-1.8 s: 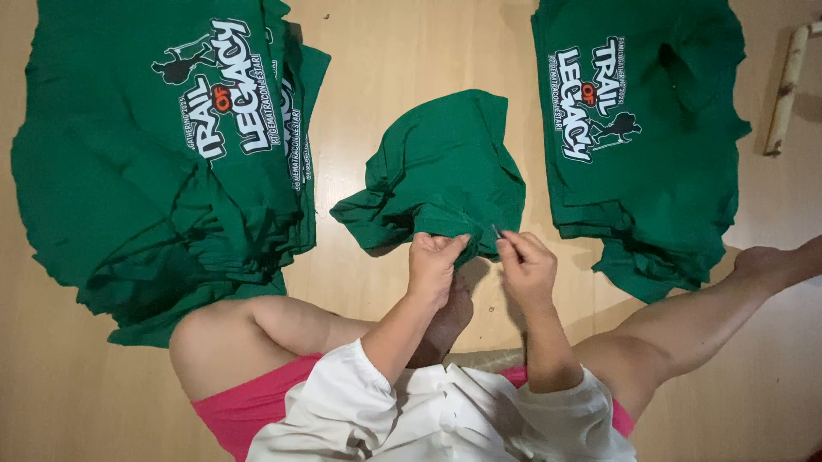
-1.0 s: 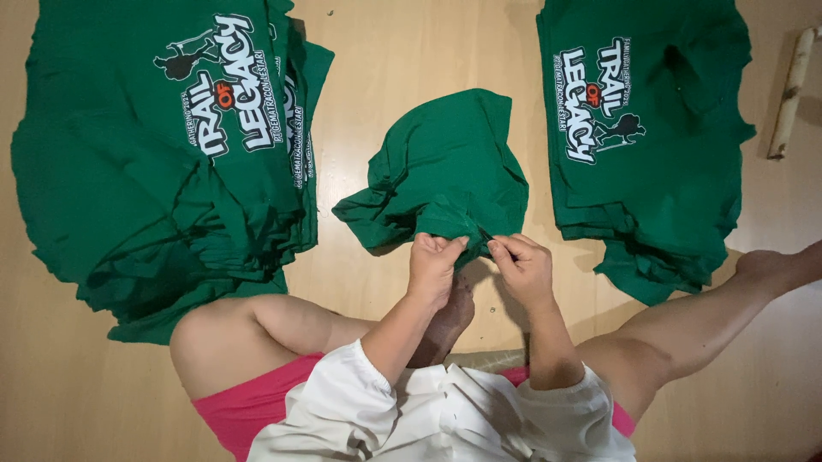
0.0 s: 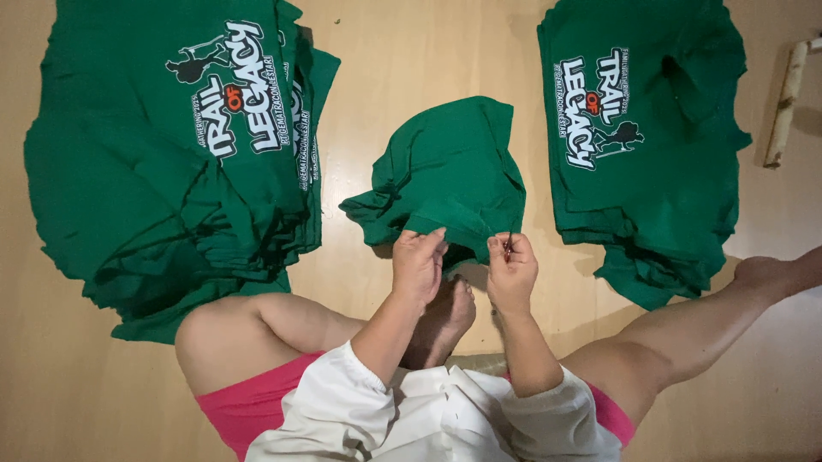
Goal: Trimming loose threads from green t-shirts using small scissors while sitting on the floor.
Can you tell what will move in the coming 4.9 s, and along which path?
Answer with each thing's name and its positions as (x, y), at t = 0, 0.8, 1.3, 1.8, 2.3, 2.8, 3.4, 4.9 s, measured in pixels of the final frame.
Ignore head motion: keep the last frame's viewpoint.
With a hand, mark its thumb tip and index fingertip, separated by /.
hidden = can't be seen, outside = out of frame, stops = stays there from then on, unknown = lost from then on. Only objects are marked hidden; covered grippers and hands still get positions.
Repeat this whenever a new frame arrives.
small red-handled thread snips: (507, 246) (527, 224) (477, 247) (483, 251) (484, 241) (493, 238) (496, 255) (525, 245)
left hand: (442, 231)/(432, 230) (449, 244)/(449, 235) (441, 225)/(434, 221) (434, 240)/(416, 226) (447, 238)/(446, 240) (461, 247)/(455, 241) (471, 247)/(455, 236) (463, 249)/(448, 237)
right hand: (493, 238)/(494, 242) (506, 214)/(500, 224) (458, 251)/(466, 243) (461, 253)/(471, 249) (464, 231)/(466, 239) (471, 232)/(478, 238) (480, 250)/(485, 245) (505, 237)/(505, 241)

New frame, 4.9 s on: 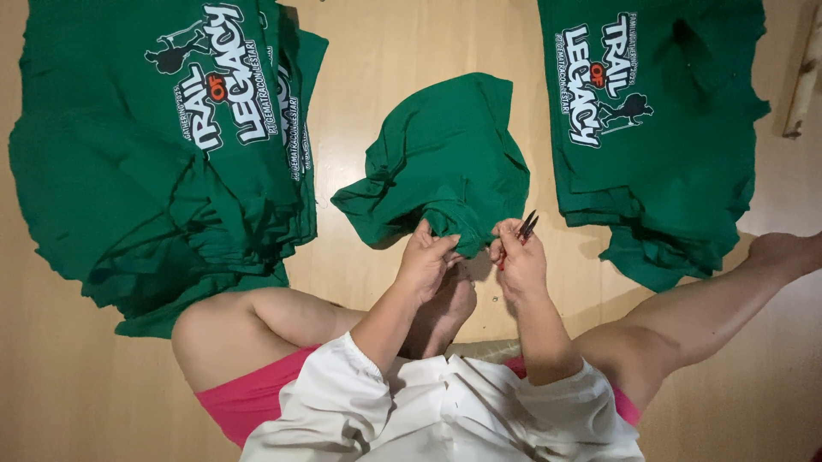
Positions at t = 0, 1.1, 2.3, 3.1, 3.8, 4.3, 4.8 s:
small red-handled thread snips: (524, 231) (497, 235) (489, 257) (477, 265) (501, 240) (487, 228) (499, 221)
left hand: (460, 238)/(445, 225) (460, 248)/(442, 219) (442, 223)/(422, 203) (428, 222)/(405, 211) (423, 218)/(406, 202) (447, 238)/(424, 200) (450, 254)/(414, 209)
right hand: (503, 223)/(503, 228) (473, 233)/(474, 238) (472, 240)/(471, 237) (462, 252)/(465, 246) (487, 231)/(482, 240) (476, 223)/(469, 221) (493, 204)/(491, 207)

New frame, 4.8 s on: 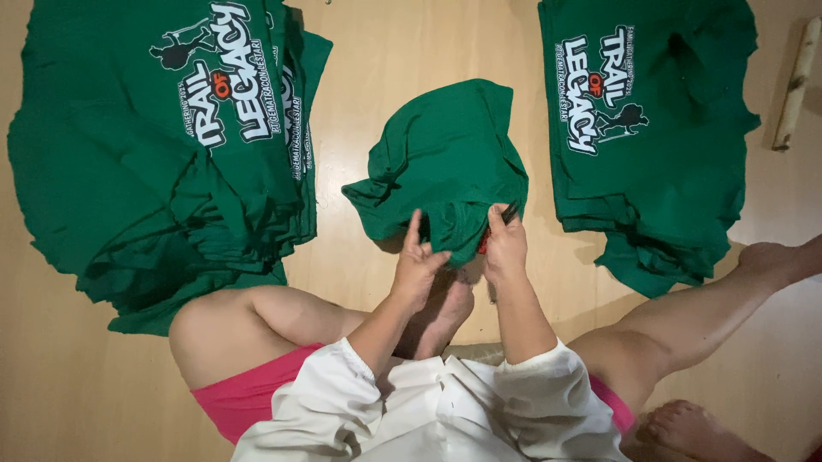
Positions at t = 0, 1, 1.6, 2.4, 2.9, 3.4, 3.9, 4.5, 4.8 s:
small red-handled thread snips: (500, 223) (487, 234) (562, 203) (565, 211) (550, 213) (539, 221) (544, 233) (482, 252) (515, 235)
left hand: (450, 255)/(415, 210) (450, 220)/(449, 211) (437, 213)/(429, 227) (428, 221)/(415, 236) (418, 238)/(417, 224) (445, 217)/(470, 234) (456, 213)/(475, 219) (465, 218)/(475, 236) (461, 209)/(483, 218)
right hand: (493, 207)/(492, 209) (461, 240)/(474, 216) (544, 205)/(541, 196) (535, 194)/(553, 198) (523, 195)/(541, 195) (512, 202)/(531, 206) (529, 232)/(520, 215) (485, 227)/(485, 230) (499, 217)/(496, 222)

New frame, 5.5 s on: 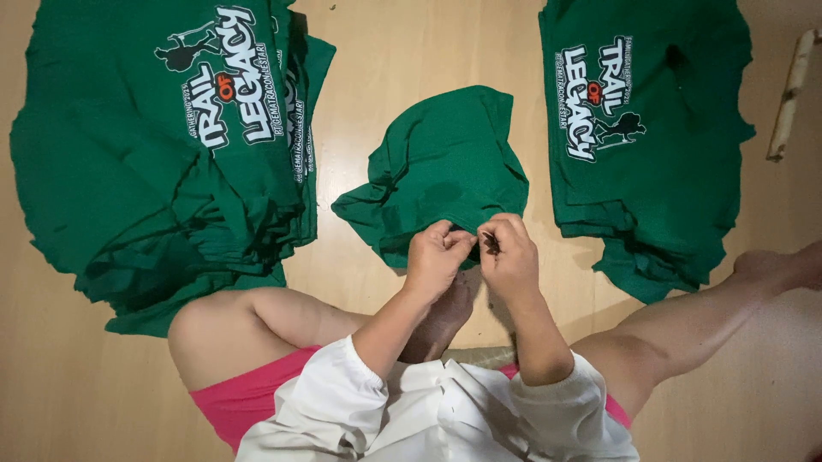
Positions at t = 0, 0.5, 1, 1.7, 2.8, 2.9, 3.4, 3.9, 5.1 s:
small red-handled thread snips: (492, 243) (502, 232) (483, 241) (494, 241) (482, 244) (482, 241) (504, 241) (482, 273) (556, 215)
left hand: (468, 243)/(453, 247) (466, 246)/(438, 211) (464, 244)/(431, 211) (467, 235)/(432, 207) (464, 236)/(428, 207) (465, 236)/(429, 207) (464, 241)/(431, 209) (423, 212)/(380, 198) (424, 222)/(426, 223)
right hand: (485, 232)/(484, 237) (483, 232)/(480, 239) (480, 235)/(485, 238) (491, 249)/(495, 214) (482, 252)/(488, 248) (480, 251)/(488, 247) (479, 240)/(488, 227) (479, 279)/(477, 273) (545, 203)/(544, 192)

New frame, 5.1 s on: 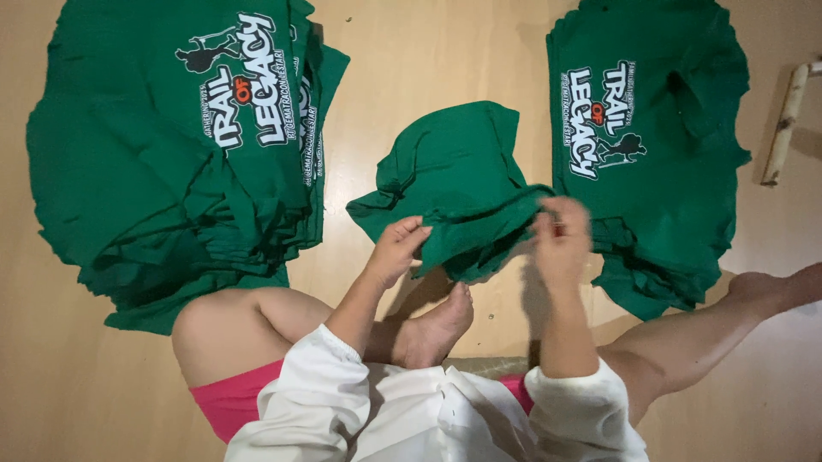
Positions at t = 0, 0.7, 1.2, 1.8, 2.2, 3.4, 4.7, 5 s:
small red-handled thread snips: (559, 227) (497, 232) (547, 235) (546, 234) (554, 229) (542, 230) (552, 233) (549, 219)
left hand: (429, 229)/(432, 230) (459, 248)/(459, 252) (437, 233)/(438, 235) (437, 230)/(438, 229) (475, 250)/(464, 277) (444, 232)/(448, 236) (446, 260)/(449, 238) (415, 230)/(417, 224)
right hand: (548, 214)/(547, 204) (471, 244)/(479, 240) (515, 255)/(523, 249) (521, 250)/(526, 237) (518, 240)/(527, 229) (524, 232)/(516, 234) (517, 257)/(525, 239) (536, 230)/(541, 229)

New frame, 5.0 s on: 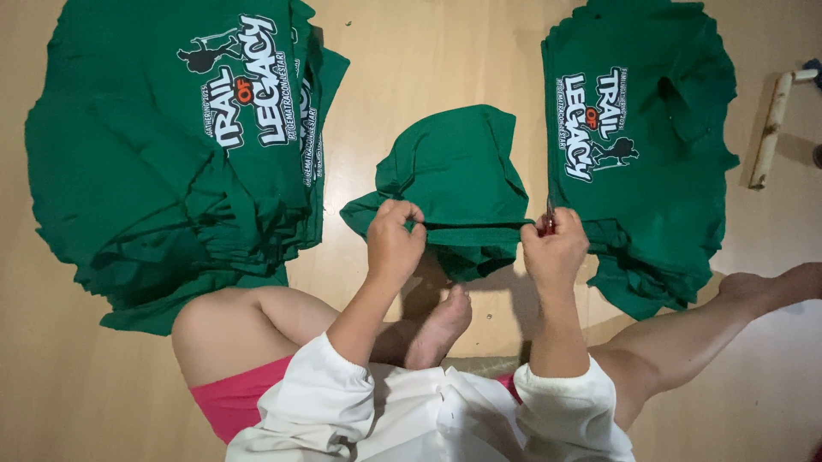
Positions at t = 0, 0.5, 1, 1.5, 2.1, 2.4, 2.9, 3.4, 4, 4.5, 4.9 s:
small red-handled thread snips: (550, 219) (534, 179) (519, 247) (505, 249) (516, 239) (519, 249) (516, 241) (520, 227) (540, 240) (542, 242) (537, 232)
left hand: (417, 229)/(419, 224) (439, 243)/(440, 224) (431, 233)/(426, 238) (463, 278)/(462, 267) (464, 242)/(458, 249) (460, 241)/(455, 248) (447, 237)/(443, 247) (468, 250)/(458, 260) (449, 223)/(438, 212) (442, 217)/(419, 221) (439, 225)/(429, 200)
right hand: (537, 230)/(541, 229) (496, 198)/(502, 188) (500, 262)/(504, 253) (479, 261)/(497, 261) (484, 250)/(504, 253) (485, 250)/(505, 261) (481, 245)/(499, 250) (481, 236)/(500, 238) (505, 248)/(524, 252) (524, 241)/(525, 237) (521, 240)/(530, 238)

